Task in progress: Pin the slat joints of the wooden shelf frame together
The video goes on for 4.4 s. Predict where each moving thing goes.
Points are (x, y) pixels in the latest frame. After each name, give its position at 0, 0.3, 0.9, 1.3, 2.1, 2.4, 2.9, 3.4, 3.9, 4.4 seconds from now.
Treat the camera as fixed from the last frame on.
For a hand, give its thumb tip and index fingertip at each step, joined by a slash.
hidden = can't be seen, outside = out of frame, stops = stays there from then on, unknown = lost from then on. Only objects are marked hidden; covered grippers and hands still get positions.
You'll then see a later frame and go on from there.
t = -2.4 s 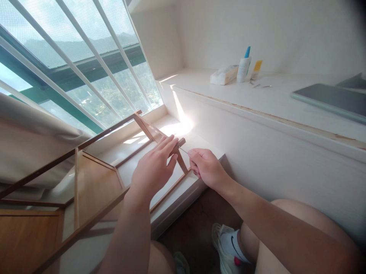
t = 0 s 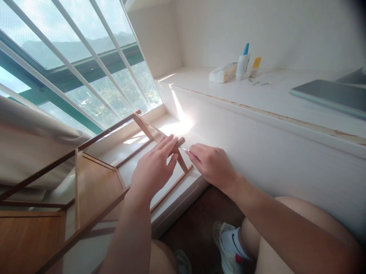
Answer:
right hand: (188, 153)/(195, 161) (188, 153)/(195, 163) (187, 150)/(190, 168) (189, 150)/(190, 167) (189, 149)/(188, 166) (186, 153)/(186, 168) (188, 153)/(189, 167) (188, 152)/(192, 164) stops

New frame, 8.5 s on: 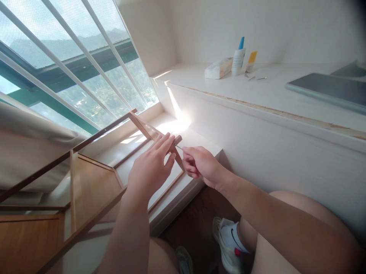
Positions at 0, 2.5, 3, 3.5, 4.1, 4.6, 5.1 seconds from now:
right hand: (182, 149)/(192, 161) (187, 148)/(201, 160) (184, 148)/(199, 160) (185, 146)/(199, 159) (186, 146)/(196, 161) (181, 149)/(190, 165) (183, 151)/(189, 160)

